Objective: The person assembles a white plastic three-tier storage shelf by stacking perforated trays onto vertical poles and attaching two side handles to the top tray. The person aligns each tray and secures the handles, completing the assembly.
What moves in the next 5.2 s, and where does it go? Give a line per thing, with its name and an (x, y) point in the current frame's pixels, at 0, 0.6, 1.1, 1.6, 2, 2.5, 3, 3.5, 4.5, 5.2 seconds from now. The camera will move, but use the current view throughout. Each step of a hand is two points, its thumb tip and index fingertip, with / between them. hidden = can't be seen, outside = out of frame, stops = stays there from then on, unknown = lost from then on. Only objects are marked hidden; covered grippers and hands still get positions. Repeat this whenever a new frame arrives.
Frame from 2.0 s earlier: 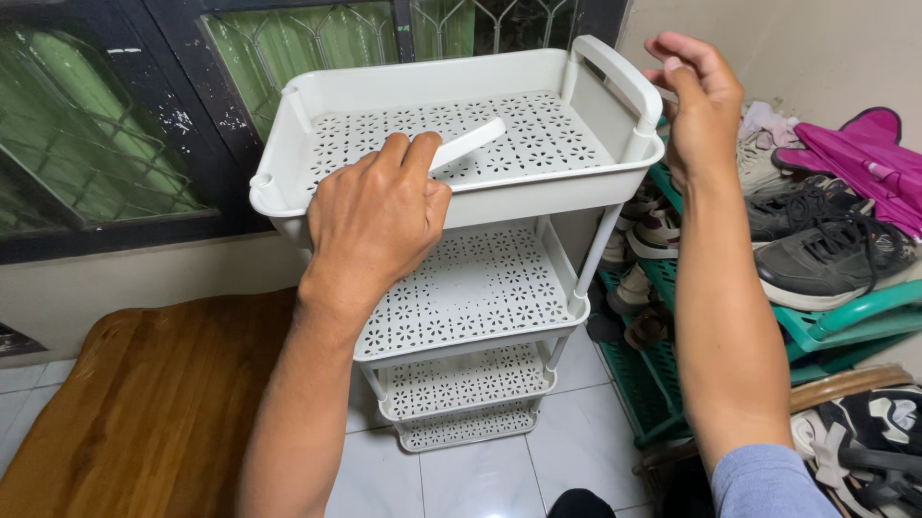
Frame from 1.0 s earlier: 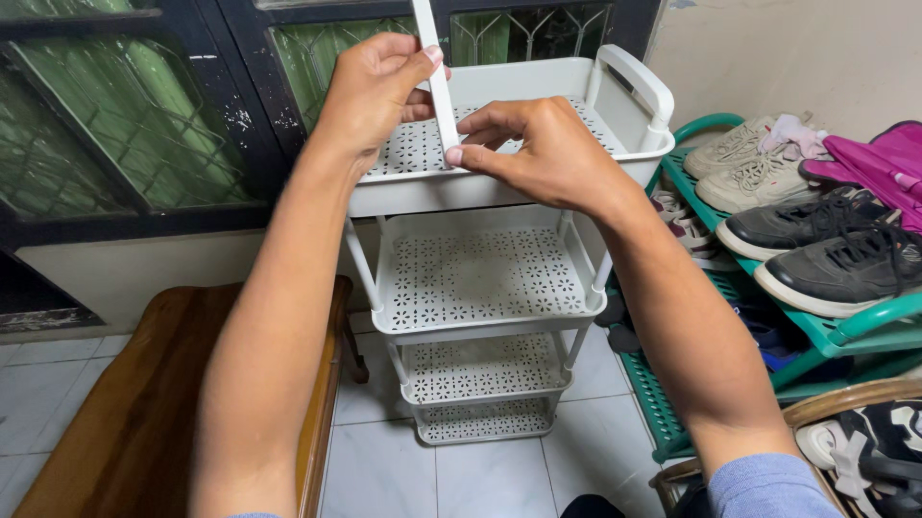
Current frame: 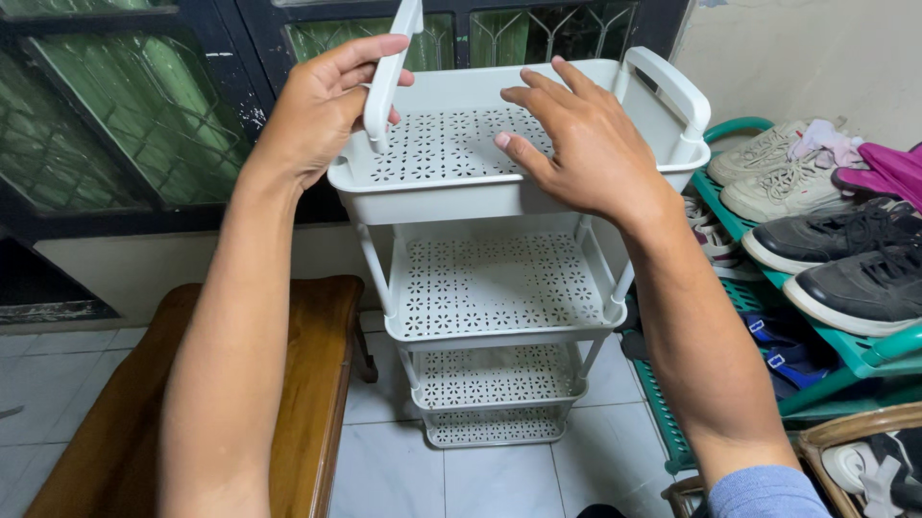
white plastic side handle: (392, 65) (344, 87) (344, 95) (341, 99) (338, 105) (339, 104) (341, 100) (343, 106) stops
left hand: (384, 89)/(402, 43) (342, 84)/(355, 63) (342, 93)/(355, 75) (338, 97)/(347, 78) (338, 99)/(347, 84) (338, 102)/(350, 85) (333, 94)/(340, 73) (349, 50)/(353, 66) (345, 56)/(366, 73) (315, 86)/(368, 117)

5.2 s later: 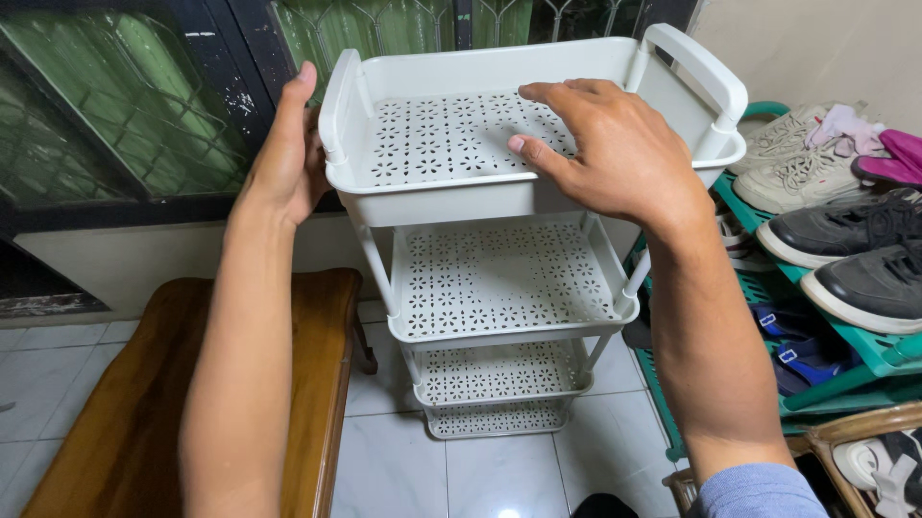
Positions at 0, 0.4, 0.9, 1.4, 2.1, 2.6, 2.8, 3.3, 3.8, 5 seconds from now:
left hand: (306, 74)/(365, 107) (325, 110)/(366, 107) (332, 117)/(366, 113) (326, 35)/(338, 65) (341, 44)/(348, 63) (323, 103)/(329, 110) (328, 102)/(346, 113) (362, 118)/(321, 84) (490, 175)/(436, 176) (496, 175)/(437, 183)
right hand: (519, 144)/(530, 89) (518, 144)/(528, 91) (521, 145)/(529, 92) (520, 143)/(530, 91) (520, 143)/(532, 93) (522, 145)/(536, 98) (523, 147)/(537, 97) (654, 85)/(655, 50) (756, 74)/(694, 91) (678, 9)/(649, 43)

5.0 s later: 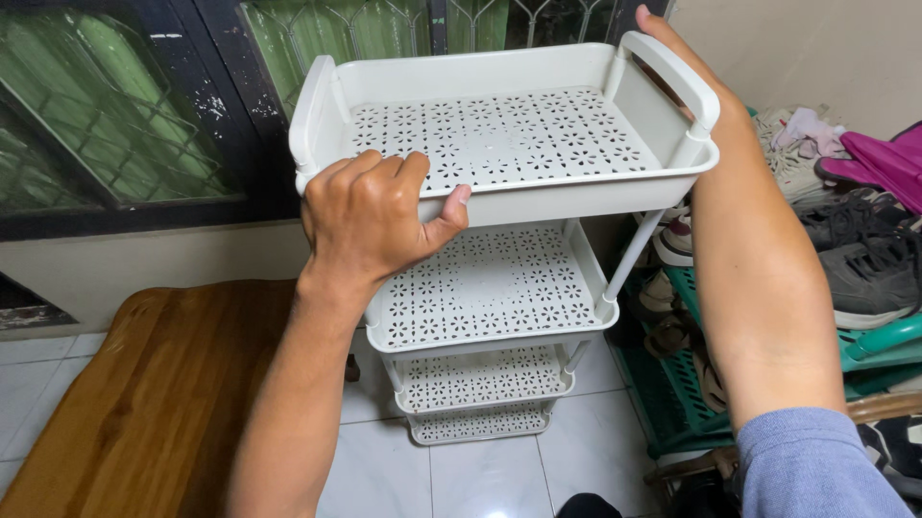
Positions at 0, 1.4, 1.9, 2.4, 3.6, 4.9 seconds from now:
white plastic tiered shelf cart: (487, 248) (487, 248) (487, 248) (487, 248) (486, 265) (518, 272)
white plastic side handle: (308, 105) (308, 105) (308, 105) (308, 105) (343, 62) hidden
left hand: (466, 185)/(409, 192) (456, 176)/(398, 204) (454, 176)/(399, 201) (439, 184)/(405, 176) (369, 260)/(361, 246) (458, 356)/(462, 344)
right hand: (644, 20)/(619, 53) (609, 105)/(608, 75) (608, 98)/(611, 71) (616, 131)/(620, 105) (573, 374)/(562, 367) (621, 340)/(626, 317)

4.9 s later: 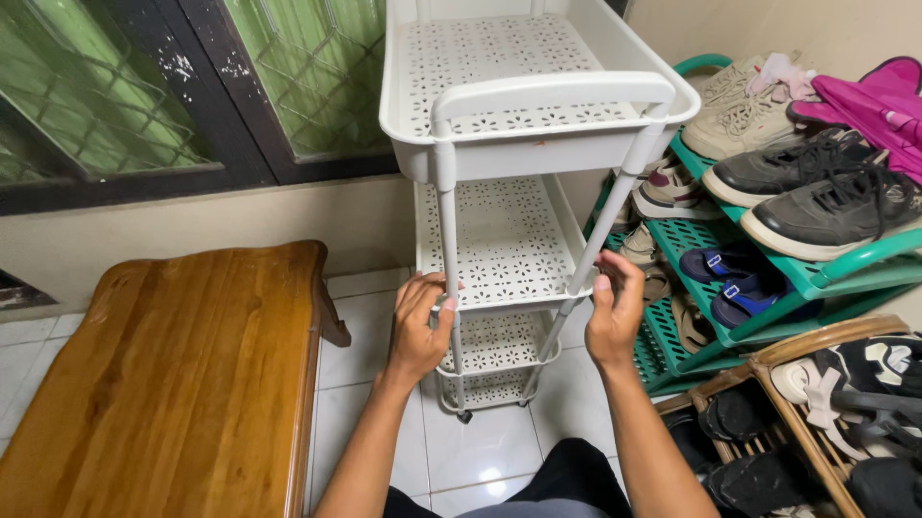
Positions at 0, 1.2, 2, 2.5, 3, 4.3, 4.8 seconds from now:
left hand: (447, 302)/(450, 291) (448, 300)/(456, 289) (440, 250)/(445, 231) (427, 186)/(445, 221) (434, 192)/(448, 217) (438, 207)/(451, 213) (474, 336)/(460, 335)
right hand: (603, 276)/(608, 254) (576, 267)/(560, 259) (574, 266)/(561, 263) (578, 266)/(564, 262) (610, 223)/(587, 202) (580, 255)/(574, 248) (579, 249)/(573, 243)

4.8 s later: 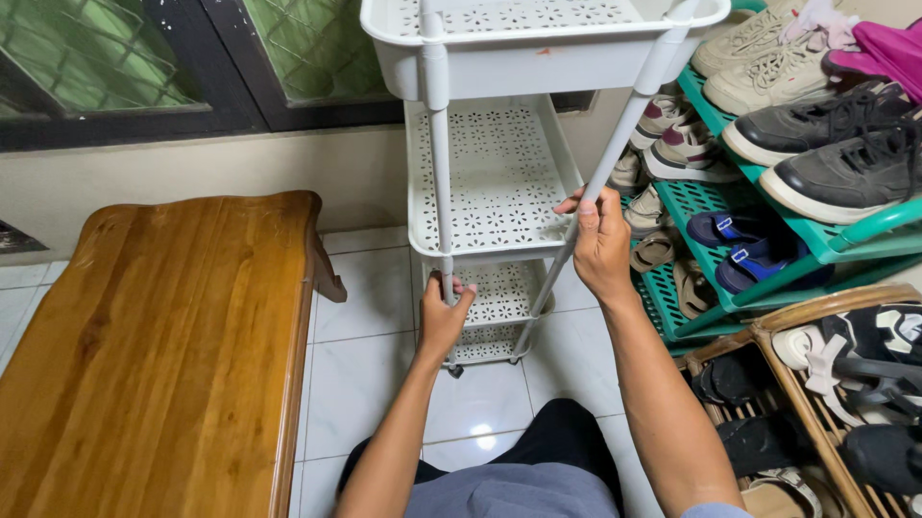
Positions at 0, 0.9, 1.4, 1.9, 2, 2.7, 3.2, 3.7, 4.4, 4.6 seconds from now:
left hand: (472, 291)/(458, 290) (465, 272)/(464, 295) (464, 273)/(462, 297) (466, 274)/(463, 298) (467, 272)/(462, 298) (453, 333)/(432, 304) (462, 348)/(452, 337) (459, 343)/(453, 344) (462, 307)/(450, 299) (456, 298)/(448, 297)
right hand: (586, 200)/(581, 195) (533, 294)/(550, 275) (531, 274)/(544, 287) (547, 278)/(546, 272) (551, 280)/(545, 271) (552, 288)/(549, 270) (552, 286)/(551, 268) (551, 287)/(552, 267) (520, 338)/(524, 327) (521, 335)/(527, 336)

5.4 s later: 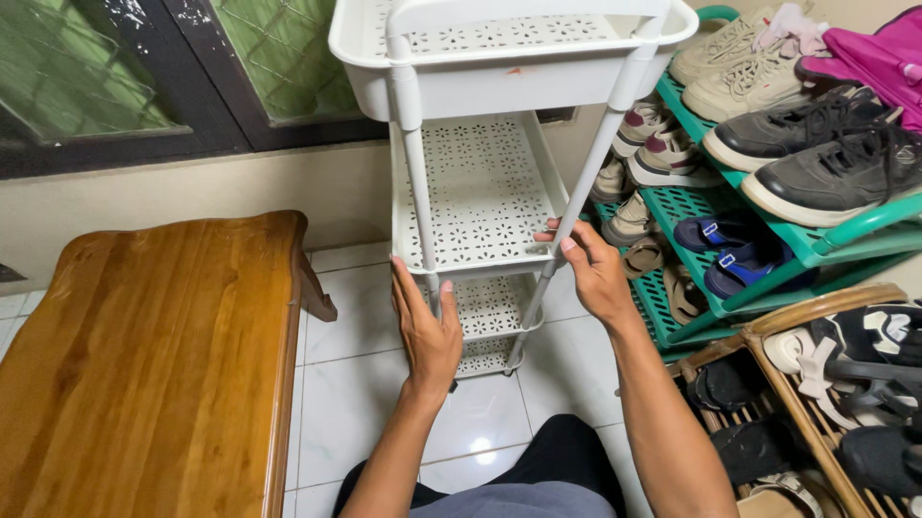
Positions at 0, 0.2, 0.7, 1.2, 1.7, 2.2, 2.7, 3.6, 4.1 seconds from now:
white plastic tiered shelf cart: (487, 180) (479, 178) (509, 183) (508, 176) (506, 176) (488, 171) (455, 171) stops
left hand: (449, 285)/(394, 256) (429, 276)/(383, 249) (387, 221)/(374, 190) (389, 229)/(374, 210) (408, 225)/(393, 213) (369, 204)/(367, 194) (310, 184)/(322, 179) (318, 120)/(322, 123) (318, 115)/(323, 136)
right hand: (564, 237)/(549, 221) (554, 246)/(545, 230) (457, 306)/(470, 250) (437, 292)/(434, 234) (465, 291)/(469, 236) (501, 264)/(498, 238) (464, 263)/(462, 238) (462, 266)/(466, 233) (584, 102)/(627, 87)

